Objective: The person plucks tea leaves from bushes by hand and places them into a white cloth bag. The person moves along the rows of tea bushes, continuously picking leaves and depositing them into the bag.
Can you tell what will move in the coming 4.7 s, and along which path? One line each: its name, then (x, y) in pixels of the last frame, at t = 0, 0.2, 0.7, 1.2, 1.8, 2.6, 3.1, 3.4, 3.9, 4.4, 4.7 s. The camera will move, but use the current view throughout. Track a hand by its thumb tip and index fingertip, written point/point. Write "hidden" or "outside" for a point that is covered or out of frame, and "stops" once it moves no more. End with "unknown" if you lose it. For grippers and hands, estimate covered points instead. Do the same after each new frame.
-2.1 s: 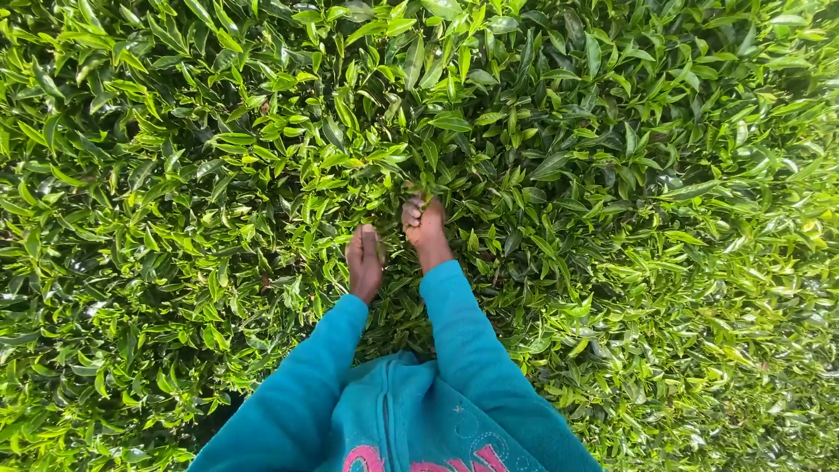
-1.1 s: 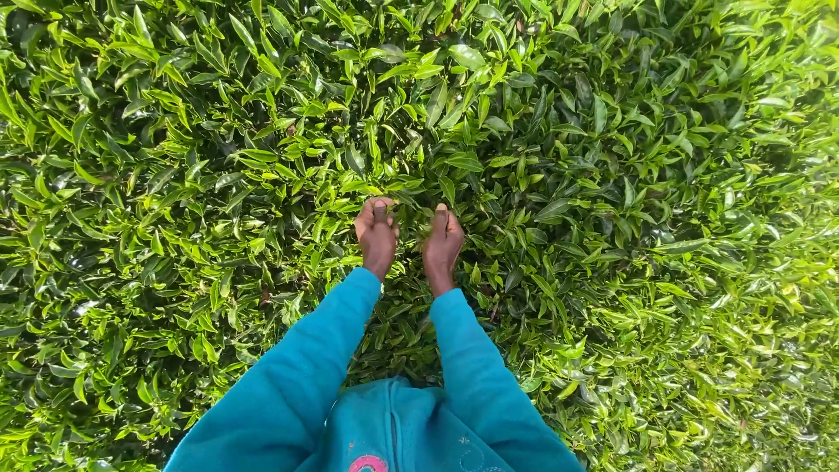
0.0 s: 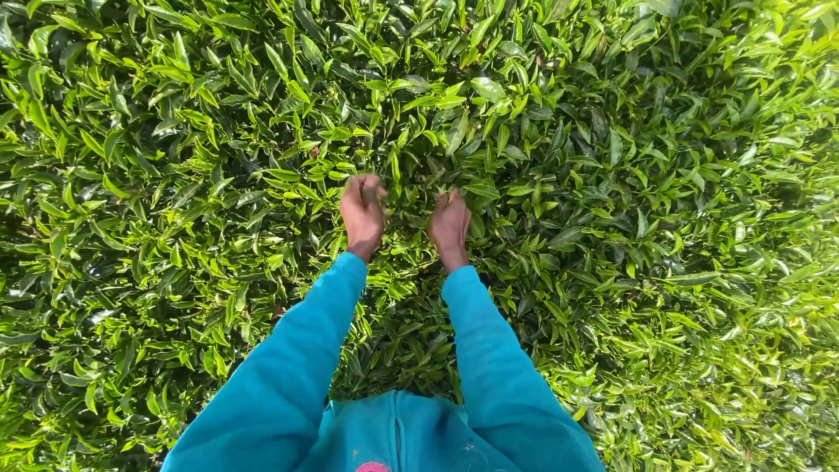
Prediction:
bunch of plucked tea leaves: (434, 216) (434, 222) (410, 145) (429, 154) (423, 112) (409, 182) (378, 152) (351, 161) (333, 153) (324, 133) (342, 141)
bunch of plucked tea leaves: (378, 203) (395, 188) (368, 252) (339, 275) (333, 283) (321, 285) (311, 235) (314, 231) (295, 156) (288, 159) (305, 106)
left hand: (371, 176)/(380, 182) (393, 175)/(395, 192) (366, 230)/(377, 236) (334, 249)/(341, 258) (329, 259)/(335, 266) (313, 258)/(322, 264) (302, 209)/(314, 216) (307, 208)/(317, 214) (284, 134)/(296, 137) (284, 129)/(299, 141) (304, 81)/(308, 112)
right hand: (445, 195)/(438, 198) (451, 189)/(437, 208) (419, 127)/(420, 119) (460, 117)/(431, 140) (435, 87)/(427, 88) (423, 157)/(415, 166) (392, 126)/(387, 128) (361, 134)/(352, 140) (339, 128)/(331, 150) (325, 101)/(325, 127) (339, 120)/(338, 130)

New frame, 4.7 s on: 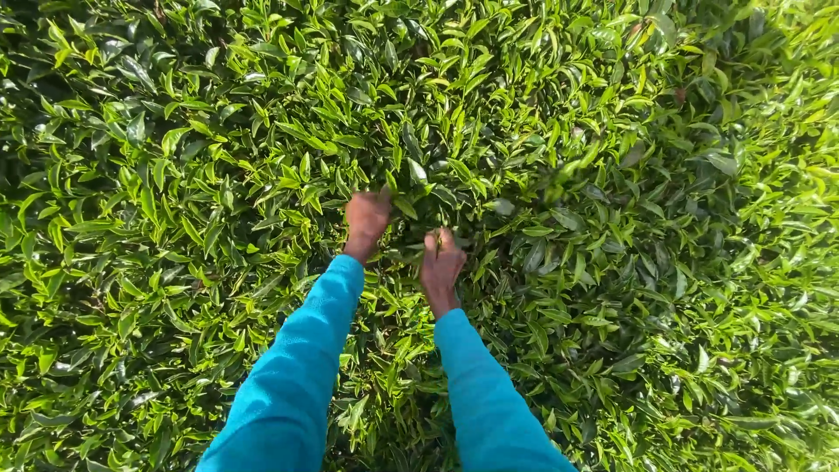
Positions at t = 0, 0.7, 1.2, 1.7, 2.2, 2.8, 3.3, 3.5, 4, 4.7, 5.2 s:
bunch of plucked tea leaves: (427, 254) (408, 344) (418, 371) (429, 384) (410, 373) (424, 383) (439, 390) (441, 389) (440, 381) (448, 387) (445, 392)
bunch of plucked tea leaves: (385, 210) (300, 207) (322, 209) (277, 200) (280, 182) (312, 157) (273, 143) (261, 142) (224, 163) (171, 167) (332, 188)
left hand: (389, 188)/(387, 215) (308, 189)/(308, 192) (335, 192)/(335, 206) (256, 184)/(269, 189) (291, 166)/(292, 171) (315, 123)/(321, 138) (273, 112)/(274, 128) (263, 121)/(274, 131) (220, 138)/(223, 141) (166, 150)/(167, 151) (338, 192)/(333, 199)
right hand: (429, 237)/(423, 242) (406, 319)/(404, 337) (420, 348)/(415, 359) (432, 358)/(425, 376) (414, 353)/(405, 368) (432, 359)/(424, 373) (447, 363)/(437, 377) (448, 363)/(441, 380) (447, 357)/(440, 372) (456, 361)/(448, 375) (454, 367)/(446, 382)

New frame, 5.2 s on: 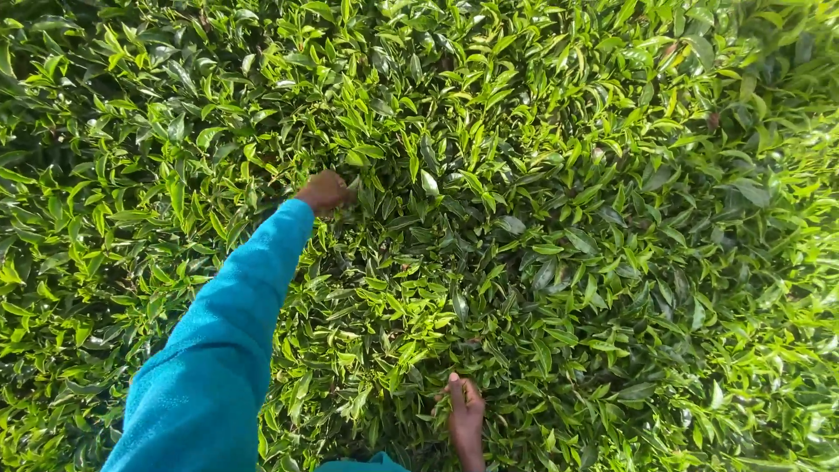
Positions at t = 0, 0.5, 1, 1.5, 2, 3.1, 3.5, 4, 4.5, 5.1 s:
bunch of plucked tea leaves: (444, 400) (449, 403) (452, 404) (456, 400) (429, 368) (436, 354) (477, 284) (459, 290) (499, 344) (565, 321)
bunch of plucked tea leaves: (350, 191) (356, 224) (334, 179) (349, 211) (336, 199) (382, 284) (367, 308) (377, 256) (372, 257) (411, 366)
left hand: (355, 196)/(350, 202) (368, 222)/(372, 224) (346, 169)/(344, 162) (363, 216)/(352, 214) (332, 206)/(335, 192) (396, 284)/(393, 287) (379, 287)/(373, 294) (392, 252)/(374, 266) (379, 260)/(366, 262) (420, 353)/(434, 360)
right hand: (455, 376)/(446, 390) (462, 381)/(452, 391) (466, 381)/(455, 396) (465, 378)/(456, 396) (438, 345)/(429, 340) (431, 336)/(438, 315) (483, 270)/(477, 264) (462, 273)/(460, 284) (512, 329)/(509, 318) (599, 323)/(578, 329)

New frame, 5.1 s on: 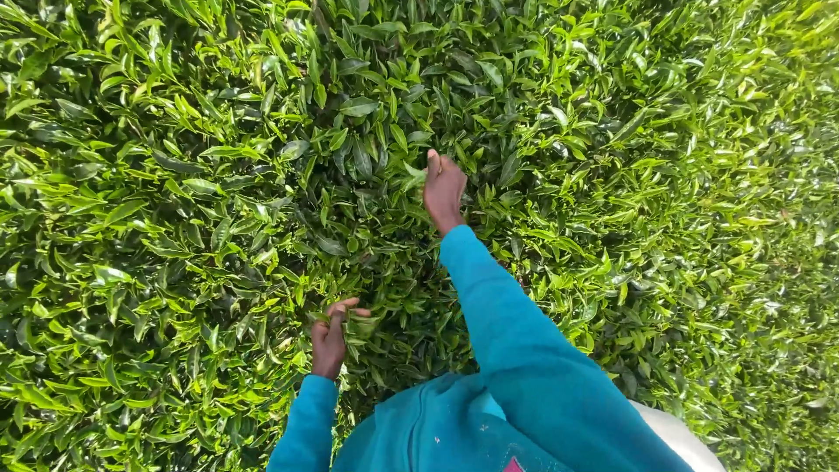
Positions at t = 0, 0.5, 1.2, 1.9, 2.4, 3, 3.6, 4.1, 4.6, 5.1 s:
bunch of plucked tea leaves: (416, 180) (411, 206) (400, 214) (400, 230) (457, 247) (458, 272) (510, 345) (539, 289) (542, 292) (557, 260)
bunch of plucked tea leaves: (343, 321) (338, 328) (357, 331) (326, 289) (328, 227) (363, 363) (471, 253) (500, 280) (483, 221) (493, 215)
left hand: (340, 308)/(358, 301) (343, 312)/(356, 312) (354, 310)/(361, 333) (322, 266)/(339, 276) (319, 210)/(330, 220) (374, 343)/(383, 354) (482, 248)/(480, 263) (511, 256)/(508, 258) (487, 202)/(484, 221) (505, 204)/(504, 218)
right hand: (438, 157)/(429, 176) (418, 188)/(414, 205) (399, 198)/(391, 208) (396, 206)/(389, 219) (472, 224)/(465, 219) (476, 254)/(462, 252) (516, 322)/(499, 335) (544, 270)/(533, 264) (549, 267)/(535, 281) (564, 248)/(549, 252)

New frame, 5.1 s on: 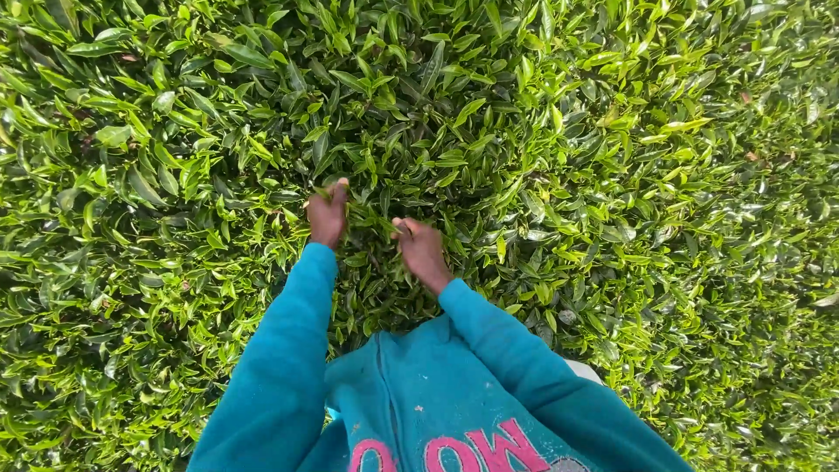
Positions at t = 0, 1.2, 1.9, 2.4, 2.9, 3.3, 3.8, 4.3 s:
bunch of plucked tea leaves: (396, 239) (428, 250) (433, 198) (432, 198) (444, 211) (449, 141) (449, 136) (447, 182)
bunch of plucked tea leaves: (333, 201) (363, 190) (349, 275) (339, 284) (331, 308) (327, 316) (328, 310) (327, 322)
left hand: (342, 186)/(351, 199) (378, 180)/(376, 190) (351, 247)/(361, 253) (343, 266)/(351, 272) (313, 281)/(337, 301) (311, 286)/(328, 306) (307, 281)/(335, 300) (313, 293)/(334, 295)
right hand: (398, 226)/(388, 232) (434, 222)/(422, 225) (438, 169)/(431, 175) (455, 173)/(440, 190) (453, 183)/(452, 178) (468, 124)/(457, 123) (452, 111)/(446, 111) (460, 151)/(448, 164)

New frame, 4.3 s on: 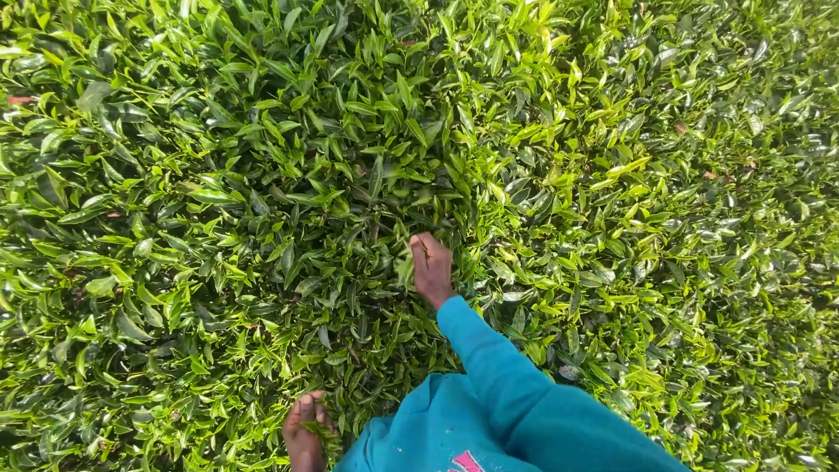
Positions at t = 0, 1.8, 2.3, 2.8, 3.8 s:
bunch of plucked tea leaves: (409, 266) (379, 181) (390, 186) (422, 248) (443, 206)
bunch of plucked tea leaves: (317, 425) hidden hidden (327, 447) (332, 445)
right hand: (415, 237)/(408, 249) (402, 144)/(378, 152) (414, 161)/(434, 148) (433, 204)/(426, 237) (463, 191)/(452, 198)

